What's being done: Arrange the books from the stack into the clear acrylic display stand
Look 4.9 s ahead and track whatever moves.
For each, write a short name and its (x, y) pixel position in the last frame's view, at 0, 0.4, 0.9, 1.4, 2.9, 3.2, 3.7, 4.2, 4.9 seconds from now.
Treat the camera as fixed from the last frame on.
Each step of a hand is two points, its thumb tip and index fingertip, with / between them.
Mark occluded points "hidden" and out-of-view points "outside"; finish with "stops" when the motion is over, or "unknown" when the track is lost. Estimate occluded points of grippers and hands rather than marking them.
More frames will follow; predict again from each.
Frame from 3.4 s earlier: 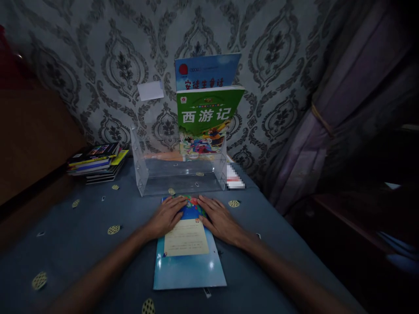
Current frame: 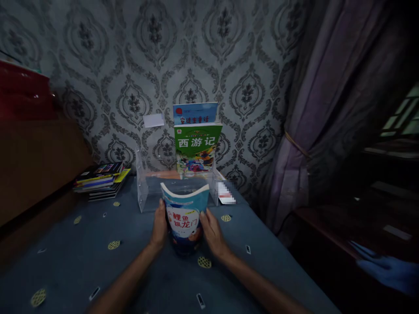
blue carp picture book: (185, 220) (185, 219) (188, 226) (190, 223) (200, 148) (203, 127) (200, 138) (198, 137) (195, 137)
left hand: (162, 197)/(176, 198) (171, 220)/(170, 210) (184, 238)/(170, 211) (186, 233)/(171, 209) (186, 156)/(177, 150) (186, 137)/(178, 133) (184, 145)/(178, 141) (180, 148)/(177, 146) (180, 150)/(172, 141)
right hand: (199, 209)/(189, 206) (200, 223)/(193, 221) (201, 224)/(191, 226) (200, 224)/(191, 226) (212, 155)/(209, 162) (216, 137)/(211, 140) (212, 143)/(206, 144) (210, 141)/(207, 145) (208, 145)/(211, 149)

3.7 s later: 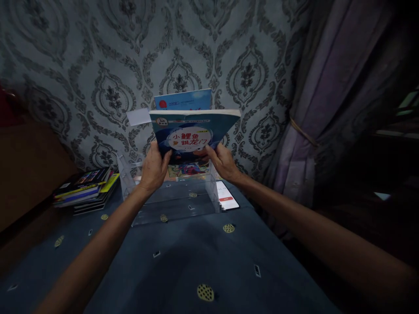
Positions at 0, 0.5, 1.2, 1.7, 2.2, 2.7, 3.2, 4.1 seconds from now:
blue carp picture book: (191, 139) (188, 137) (185, 137) (186, 142) (188, 148) stops
right hand: (206, 146)/(199, 144) (203, 143)/(201, 146) (202, 146)/(206, 150) (205, 149)/(207, 149) (208, 152)/(207, 146) (208, 153)/(205, 148) (205, 151)/(207, 148) (206, 137)/(201, 132)

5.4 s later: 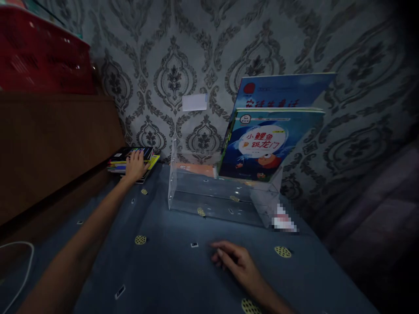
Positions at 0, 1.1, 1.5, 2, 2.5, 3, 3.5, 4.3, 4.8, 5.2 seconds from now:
small black book with colorful pictures: (133, 154) (131, 158) (130, 166) (131, 188) (132, 205) (134, 206) (134, 221) (168, 264) (218, 274) (221, 273)
left hand: (148, 163)/(144, 152) (131, 172)/(137, 159) (124, 182)/(135, 166) (118, 207)/(133, 190) (113, 226)/(135, 206) (135, 191)/(135, 184) (140, 202)/(142, 196) (172, 235)/(176, 222) (211, 238)/(213, 225) (208, 239)/(212, 226)
right hand: (217, 247)/(208, 248) (216, 250)/(208, 250) (215, 251)/(207, 250) (214, 252)/(207, 250) (213, 251)/(206, 250) (214, 251)/(207, 250) (215, 251)/(207, 250) (220, 247)/(211, 243) (226, 247)/(218, 237) (222, 252)/(215, 233)

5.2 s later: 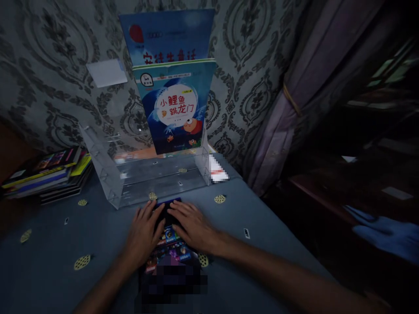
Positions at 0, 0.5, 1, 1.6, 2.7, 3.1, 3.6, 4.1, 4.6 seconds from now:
left hand: (161, 219)/(164, 206) (162, 219)/(164, 205) (162, 220)/(164, 206) (161, 223)/(172, 208) (173, 222)/(184, 212) (173, 226)/(186, 220) (180, 253)/(195, 249) (185, 291)/(205, 286) outside/(144, 305)
right hand: (173, 226)/(165, 212) (175, 224)/(170, 207) (177, 220)/(171, 206) (179, 216)/(172, 206) (187, 208)/(174, 201) (186, 209)/(174, 203) (180, 215)/(173, 204) (179, 216)/(173, 206) (179, 217)/(173, 208)

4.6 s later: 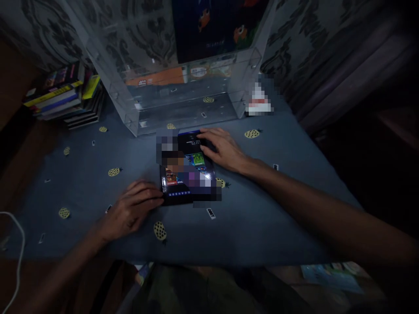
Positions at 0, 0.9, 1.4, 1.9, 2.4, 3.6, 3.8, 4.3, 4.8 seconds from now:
small black book with colorful pictures: (187, 166) (187, 166) (188, 167) (187, 168) (189, 161) (164, 166) (164, 167) (164, 166) (158, 166)
left hand: (152, 205)/(169, 202) (205, 206)/(219, 198) (158, 159)/(167, 149) (152, 150)/(162, 141) (168, 161)/(177, 153) (195, 177)/(191, 166) (195, 176)/(192, 166) (195, 176)/(191, 166) (164, 156)/(164, 148)
right hand: (201, 147)/(195, 139) (201, 147)/(195, 138) (193, 154)/(186, 150) (164, 180)/(154, 175) (184, 142)/(175, 137) (199, 151)/(189, 149) (200, 152)/(189, 151) (198, 155)/(188, 154) (195, 168)/(187, 169)

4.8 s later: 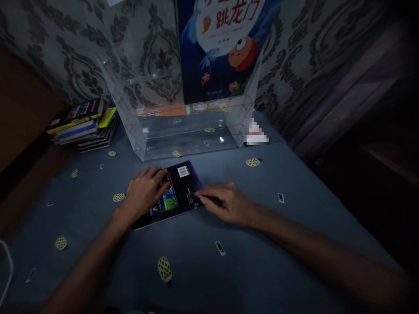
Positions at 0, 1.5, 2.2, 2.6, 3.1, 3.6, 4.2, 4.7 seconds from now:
small black book with colorful pictures: (164, 193) (173, 191) (173, 191) (173, 192) (172, 192) (174, 192) stops
left hand: (169, 182)/(169, 174) (189, 228)/(194, 214) (192, 229)/(190, 220) (190, 215)/(198, 204) (176, 191)/(178, 176) stops
right hand: (200, 197)/(192, 197) (196, 187)/(189, 174) (196, 226)/(187, 182) (194, 232)/(188, 180) (193, 226)/(186, 180) (195, 219)/(188, 181) (195, 210)/(186, 180) (189, 188)/(185, 170)

